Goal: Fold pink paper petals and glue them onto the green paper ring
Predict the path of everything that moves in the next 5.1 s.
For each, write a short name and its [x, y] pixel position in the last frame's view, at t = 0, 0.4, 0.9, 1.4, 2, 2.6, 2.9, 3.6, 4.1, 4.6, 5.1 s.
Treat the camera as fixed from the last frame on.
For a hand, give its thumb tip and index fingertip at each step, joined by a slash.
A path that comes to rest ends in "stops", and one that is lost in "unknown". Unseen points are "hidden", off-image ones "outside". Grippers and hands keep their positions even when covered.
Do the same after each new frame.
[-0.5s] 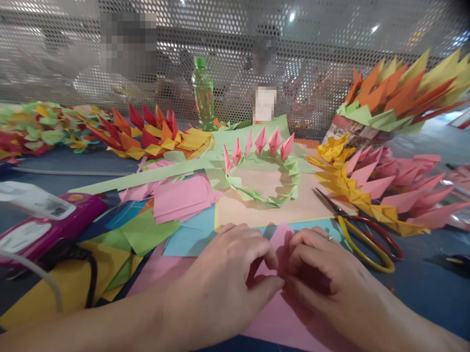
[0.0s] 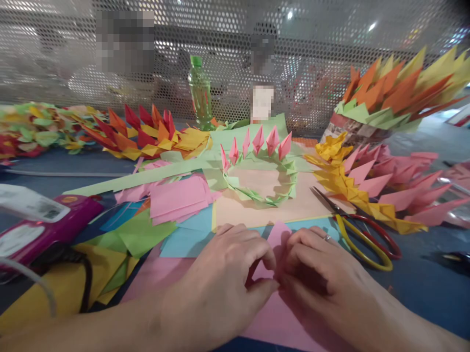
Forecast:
small pink folded paper: [276, 252] [276, 252] [274, 254] [273, 257] [276, 256] [276, 254] [276, 254] [288, 262] [283, 266] [286, 259] [286, 263]
left hand: [264, 277]/[271, 277] [275, 286]/[271, 277] [278, 286]/[271, 278] [268, 283]/[276, 268] [278, 301]/[287, 317] [278, 299]/[288, 306] [276, 298]/[275, 311] [281, 272]/[279, 266] [273, 278]/[271, 287] [280, 289]/[287, 309] [281, 282]/[291, 297]
right hand: [289, 272]/[294, 283] [287, 271]/[292, 280] [290, 272]/[293, 272] [305, 273]/[294, 268] [312, 275]/[298, 271] [311, 273]/[295, 268] [327, 276]/[298, 263] [313, 268]/[306, 281] [300, 293]/[299, 294] [318, 288]/[304, 305] [319, 310]/[319, 328]

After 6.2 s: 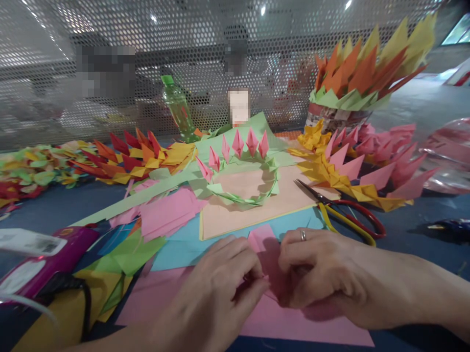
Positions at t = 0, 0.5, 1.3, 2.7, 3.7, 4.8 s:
left hand: [256, 277]/[254, 289] [254, 275]/[255, 288] [254, 278]/[253, 283] [251, 268]/[247, 277] [259, 305]/[276, 311] [259, 309]/[279, 306]
right hand: [302, 308]/[304, 325] [309, 286]/[280, 310] [316, 314]/[301, 334] [316, 315]/[298, 338] [301, 289]/[306, 308] [288, 274]/[297, 281]

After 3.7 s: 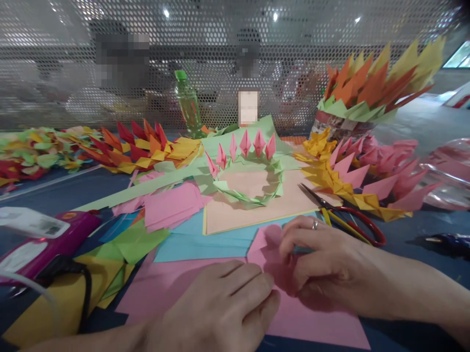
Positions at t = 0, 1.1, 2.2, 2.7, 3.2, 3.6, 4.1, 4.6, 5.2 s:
small pink folded paper: [271, 258] [276, 262] [283, 262] [285, 262] [286, 261] [290, 264] [289, 263] [288, 262] [275, 271]
left hand: [262, 301]/[277, 309] [265, 304]/[281, 304] [275, 299]/[283, 304] [276, 309]/[286, 310] [282, 319]/[283, 313] [278, 328]/[285, 313] unknown
right hand: [302, 289]/[307, 308] [289, 274]/[298, 282] [312, 271]/[289, 261] [295, 274]/[293, 257] [299, 236]/[279, 223] [299, 232]/[282, 225] [320, 245]/[276, 224] [312, 246]/[286, 257] [296, 278]/[288, 289]

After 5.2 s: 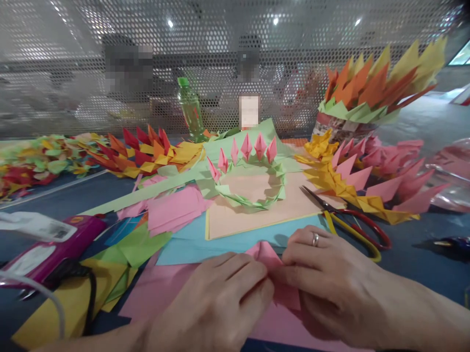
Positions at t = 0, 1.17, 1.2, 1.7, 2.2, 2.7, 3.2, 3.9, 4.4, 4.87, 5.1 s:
small pink folded paper: [276, 276] [272, 265] [272, 264] [273, 269] [271, 264] [276, 264] [275, 264] [277, 264] [270, 257] [263, 263] [264, 263]
left hand: [266, 291]/[265, 294] [267, 288]/[272, 295] [266, 285]/[273, 294] [264, 293]/[266, 302] [274, 286]/[271, 305] [264, 273]/[266, 288] [263, 272]/[267, 287] [263, 272]/[265, 287] [268, 287]/[275, 300] [257, 311]/[267, 304] [255, 301]/[260, 302]
right hand: [298, 283]/[290, 294] [291, 289]/[293, 295] [291, 288]/[290, 293] [309, 282]/[311, 301] [320, 279]/[301, 302] [321, 281]/[287, 299] [322, 285]/[292, 304] [318, 289]/[289, 304] [307, 309]/[290, 319] [311, 298]/[294, 313] [303, 300]/[290, 316]

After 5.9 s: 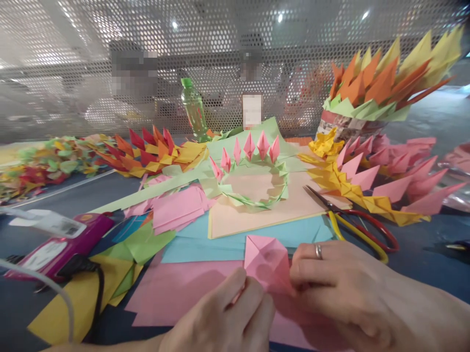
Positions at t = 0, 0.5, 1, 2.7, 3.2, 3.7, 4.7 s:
left hand: [255, 300]/[255, 312] [241, 249]/[273, 237] [251, 257]/[267, 248] unknown
right hand: [304, 297]/[302, 320] [317, 293]/[296, 314] [286, 294]/[270, 276] [280, 283]/[281, 296] [279, 275]/[290, 291] [277, 275]/[292, 291] [280, 287]/[292, 289]

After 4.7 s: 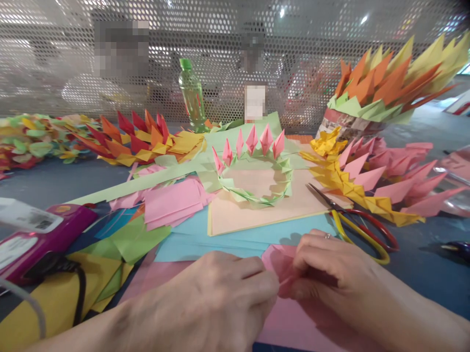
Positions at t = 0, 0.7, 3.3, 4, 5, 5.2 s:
left hand: [245, 314]/[256, 330] [244, 316]/[259, 332] [243, 309]/[270, 310] [274, 327]/[281, 305] [258, 271]/[276, 272] [278, 279]/[282, 285]
right hand: [285, 288]/[298, 290] [294, 268]/[308, 283] [303, 272]/[296, 274] [315, 276]/[295, 276] [318, 278]/[298, 278] [319, 280]/[296, 278]

